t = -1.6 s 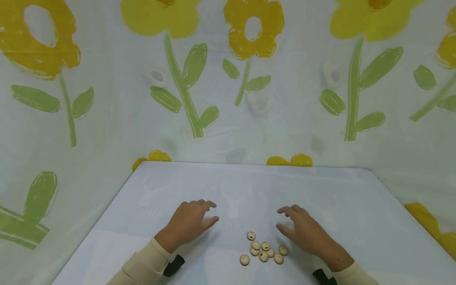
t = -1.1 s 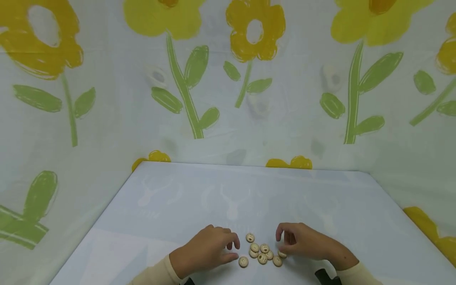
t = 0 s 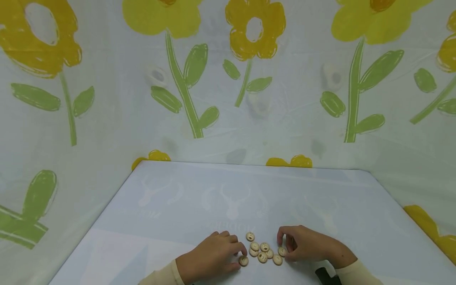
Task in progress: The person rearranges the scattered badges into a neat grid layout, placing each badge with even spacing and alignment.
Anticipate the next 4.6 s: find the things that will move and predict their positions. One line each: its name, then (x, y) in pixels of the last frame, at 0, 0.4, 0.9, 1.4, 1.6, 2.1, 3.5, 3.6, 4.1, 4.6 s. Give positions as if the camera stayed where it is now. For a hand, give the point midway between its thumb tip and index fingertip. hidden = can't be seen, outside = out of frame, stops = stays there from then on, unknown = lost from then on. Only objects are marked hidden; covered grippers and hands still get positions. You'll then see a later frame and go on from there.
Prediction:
round wooden badge: (283, 251) (283, 251) (282, 250) (282, 249) (282, 249) (279, 240) (265, 220) (265, 221) stops
right hand: (281, 255) (280, 254) (280, 254) (279, 254) (279, 253) (275, 244) (263, 223) (264, 223) stops

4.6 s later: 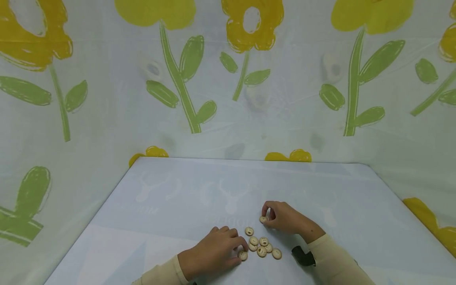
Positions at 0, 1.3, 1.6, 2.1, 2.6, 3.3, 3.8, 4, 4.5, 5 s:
right hand: (262, 222) (258, 221) (254, 226) (249, 233) (247, 235) (247, 235) (249, 235) (249, 235) (251, 237) (254, 233)

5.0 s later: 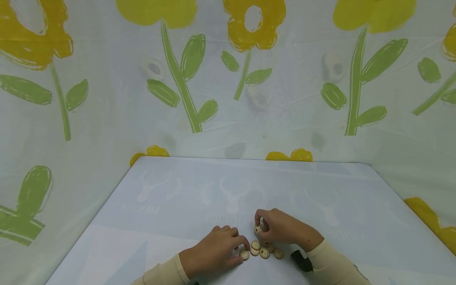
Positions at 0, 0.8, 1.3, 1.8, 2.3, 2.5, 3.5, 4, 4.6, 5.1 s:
round wooden badge: (258, 230) (266, 222) (271, 220) stops
right hand: (256, 233) (265, 225) (270, 223) (272, 222) (272, 223) (272, 223) (273, 222) (272, 222) (272, 227) (267, 236)

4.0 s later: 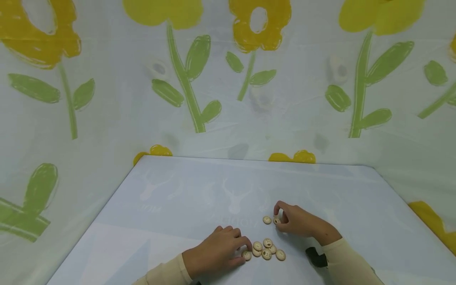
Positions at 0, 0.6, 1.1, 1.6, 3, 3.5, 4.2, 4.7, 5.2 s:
round wooden badge: (268, 243) (268, 243) (268, 243) (268, 243) (269, 241) (270, 240) (272, 240) (275, 237) (278, 233)
right hand: (275, 223) (274, 228) (270, 237) (266, 246) (266, 245) (268, 243) (269, 244) (272, 240) (275, 237)

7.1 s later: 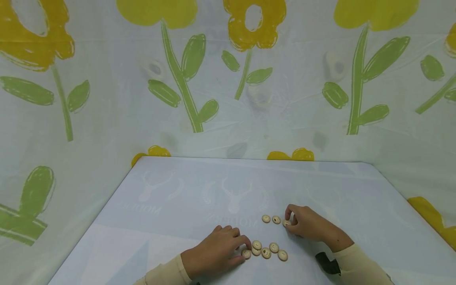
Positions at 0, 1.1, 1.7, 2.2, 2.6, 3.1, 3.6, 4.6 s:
right hand: (285, 226) (286, 224) (286, 224) (286, 224) (284, 221) (276, 227) (272, 242) (270, 250)

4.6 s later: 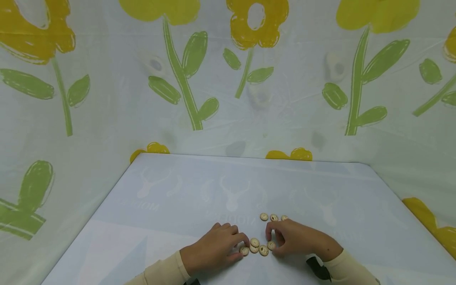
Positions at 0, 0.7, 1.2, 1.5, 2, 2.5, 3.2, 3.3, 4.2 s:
round wooden badge: (271, 245) (271, 243) (268, 234) (266, 232) (266, 230) stops
right hand: (269, 248) (268, 246) (265, 237) (263, 234) (262, 232) (263, 232) (262, 230) (261, 231) (268, 238)

